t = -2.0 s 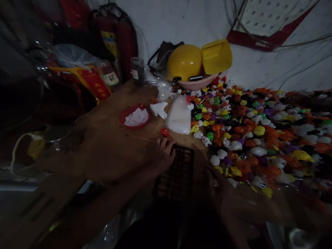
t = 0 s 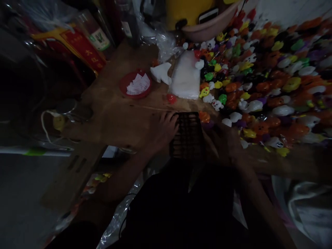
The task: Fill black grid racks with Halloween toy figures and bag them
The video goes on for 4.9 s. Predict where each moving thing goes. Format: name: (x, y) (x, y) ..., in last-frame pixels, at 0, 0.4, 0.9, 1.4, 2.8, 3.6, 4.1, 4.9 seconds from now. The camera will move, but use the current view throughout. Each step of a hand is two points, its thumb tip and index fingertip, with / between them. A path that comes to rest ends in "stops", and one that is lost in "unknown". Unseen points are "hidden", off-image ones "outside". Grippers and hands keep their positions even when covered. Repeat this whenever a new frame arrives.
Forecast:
black grid rack: (187, 135) (195, 137) (196, 138) (195, 139) (194, 133) (195, 136) (201, 141) (202, 141)
orange pumpkin toy with purple collar: (205, 119) (202, 112) (207, 114) (213, 123) (192, 104) (185, 111) (189, 111) (191, 109)
left hand: (175, 124)/(178, 117) (187, 126)/(188, 116) (182, 121)/(183, 116) (182, 122)/(183, 118) (182, 122)/(183, 115) (183, 119)/(184, 114) (189, 122)/(189, 121) (191, 121)/(190, 119)
right hand: (206, 128)/(204, 125) (193, 122)/(192, 120) (193, 124)/(191, 123) (196, 127)/(195, 126) (181, 115)/(181, 115) (182, 120)/(175, 119) (263, 122)/(257, 122) (231, 128)/(228, 125)

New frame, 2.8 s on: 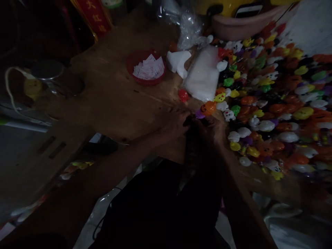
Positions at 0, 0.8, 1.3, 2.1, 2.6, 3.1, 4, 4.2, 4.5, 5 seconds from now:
black grid rack: (198, 140) (200, 143) (203, 149) (203, 149) (201, 148) (202, 150) (201, 153) (201, 152) (202, 151) (203, 150)
orange pumpkin toy with purple collar: (207, 109) (196, 114) (199, 115) (201, 113) (205, 114) (201, 116) (195, 120) (195, 119) (197, 118) (202, 116)
orange pumpkin toy with purple collar: hidden hidden hidden hidden (217, 131) (232, 125) hidden hidden hidden hidden
white skull toy: hidden hidden hidden hidden hidden hidden hidden hidden (254, 127) (246, 128)
left hand: (188, 125)/(191, 117) (192, 123)/(194, 117) (196, 127)/(196, 126) (198, 126)/(197, 123) (199, 126)/(200, 124) (198, 126)/(198, 124) (197, 129)/(197, 129) (200, 129)/(200, 128) (200, 128)/(200, 128) (199, 127)/(199, 126)
right hand: (192, 118)/(191, 118) (191, 123)/(184, 120) (272, 146)/(264, 143) (240, 144)/(237, 140) (219, 142)/(224, 142) (222, 133)/(218, 133) (241, 128)/(240, 121) (247, 137)/(243, 126) (246, 129)/(248, 122) (243, 135)/(238, 132)

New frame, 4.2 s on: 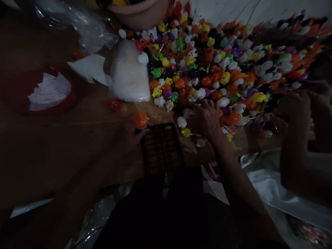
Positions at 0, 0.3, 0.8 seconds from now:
orange pumpkin toy with purple collar: (140, 121) (142, 119) (147, 114)
white skull toy: hidden (193, 104) (179, 111)
right hand: (194, 115)/(188, 107) (188, 110)/(188, 102) (176, 121)/(178, 117)

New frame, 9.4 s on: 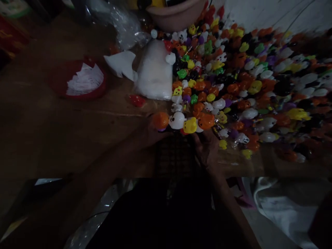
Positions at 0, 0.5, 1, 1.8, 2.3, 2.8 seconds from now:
orange pumpkin toy with white collar: (206, 122) (202, 128) (203, 128) (204, 127) (201, 131) (208, 130)

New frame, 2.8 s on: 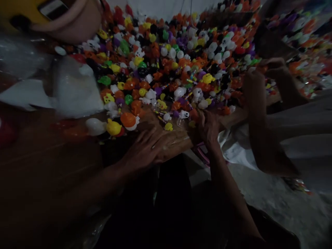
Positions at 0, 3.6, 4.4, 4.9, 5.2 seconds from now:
black-headed toy with orange collar: hidden (149, 205) (160, 171) (148, 177) (154, 156)
dark toy with striped candy stick: hidden (123, 195) (140, 184) (119, 184) (106, 174)
left hand: (164, 158)/(171, 140) outside/(105, 232) (157, 195)/(159, 182) (137, 194)/(135, 177) (123, 181)/(118, 165)
right hand: (199, 114)/(199, 111) (138, 227)/(138, 188) (165, 159)/(154, 154) (158, 176)/(147, 160) (151, 173)/(145, 167)

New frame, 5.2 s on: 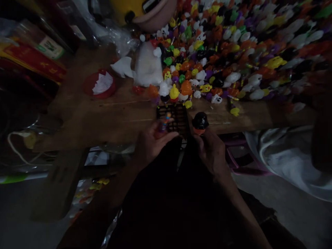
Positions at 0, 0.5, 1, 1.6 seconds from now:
black grid rack: (173, 120) (175, 122) (175, 121) (166, 119)
black-headed toy with orange collar: (200, 123) (208, 116) (202, 117) (180, 113)
dark toy with striped candy stick: (164, 124) (160, 134) (161, 134) hidden
left hand: (175, 132)/(170, 123) (158, 134)/(163, 128) (161, 131)/(164, 129) (160, 133)/(163, 133)
right hand: (194, 135)/(189, 130) (198, 132)/(192, 130) (193, 134)/(195, 133) (164, 117)/(168, 120)

